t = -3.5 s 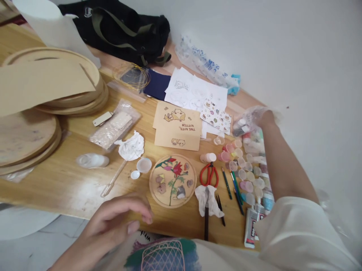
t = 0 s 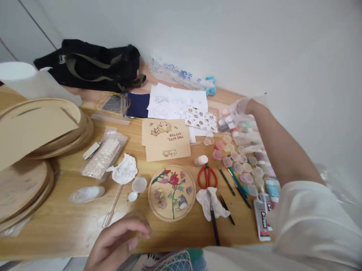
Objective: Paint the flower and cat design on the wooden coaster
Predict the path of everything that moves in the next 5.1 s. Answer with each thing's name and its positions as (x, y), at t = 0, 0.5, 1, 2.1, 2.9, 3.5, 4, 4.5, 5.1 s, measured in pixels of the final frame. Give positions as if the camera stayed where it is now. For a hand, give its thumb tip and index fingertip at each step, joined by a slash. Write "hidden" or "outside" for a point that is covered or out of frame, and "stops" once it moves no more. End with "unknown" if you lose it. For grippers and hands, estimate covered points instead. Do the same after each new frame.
peach sand bottle with white cap: hidden hidden hidden (204, 150) (245, 145) (267, 142) (261, 142) hidden hidden
left hand: (139, 236)/(145, 239) (137, 240)/(145, 241) (141, 253)/(148, 251) outside/(172, 269) unknown

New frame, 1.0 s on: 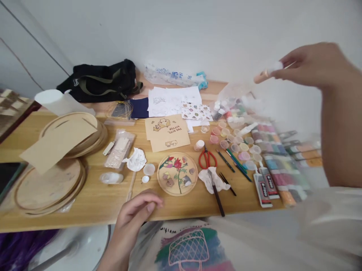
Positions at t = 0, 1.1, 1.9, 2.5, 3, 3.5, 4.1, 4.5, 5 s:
peach sand bottle with white cap: hidden (200, 135) (238, 126) (261, 121) (255, 122) hidden hidden hidden hidden
left hand: (154, 202)/(159, 205) (179, 217)/(178, 213) unknown

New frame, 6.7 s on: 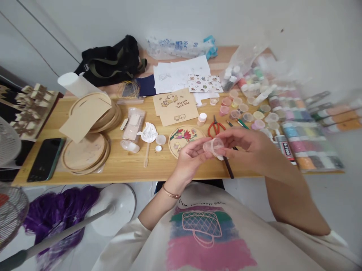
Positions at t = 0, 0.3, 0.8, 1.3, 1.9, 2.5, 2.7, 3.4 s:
clear lidded cup with blue sand: (265, 133) (265, 133) (265, 133) (265, 133) (272, 140) (262, 134) (262, 135) (259, 139)
left hand: (214, 153)/(210, 140) (213, 149)/(207, 138) (213, 147)/(210, 138) (214, 154)/(215, 145) (218, 146)/(216, 144) stops
right hand: (216, 149)/(214, 142) (213, 149)/(210, 135) (227, 136)/(216, 135) (240, 129)/(225, 139) (265, 135)/(265, 137) (262, 135)/(261, 134) (262, 135)/(262, 135) (256, 141)/(258, 140)

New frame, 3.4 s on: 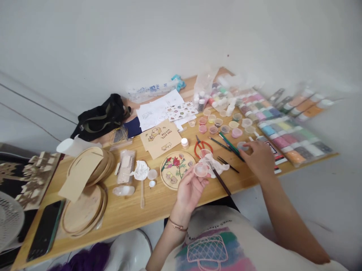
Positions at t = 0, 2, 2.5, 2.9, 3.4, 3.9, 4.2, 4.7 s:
clear lidded cup with pink residue: (201, 170) (213, 174) (210, 174) (205, 164) (191, 159) (191, 163) (193, 166) (194, 165)
clear lidded cup with pale mauve residue: (247, 123) (244, 121) (245, 123) (250, 118) (201, 176) (200, 183) (202, 189) (202, 178)
left hand: (199, 168)/(200, 166) (209, 171)/(210, 163) (207, 170)/(209, 161) (197, 160)/(203, 160) (176, 159)/(192, 158) (171, 162)/(189, 160) (174, 160)/(196, 160) (181, 159)/(199, 162)
right hand: (240, 149)/(243, 148) (241, 122)/(250, 121) (238, 123)/(251, 121) (243, 123)/(251, 115) (197, 182)/(198, 167) (205, 186)/(201, 186) (221, 172)/(212, 180) (203, 186)/(200, 176)

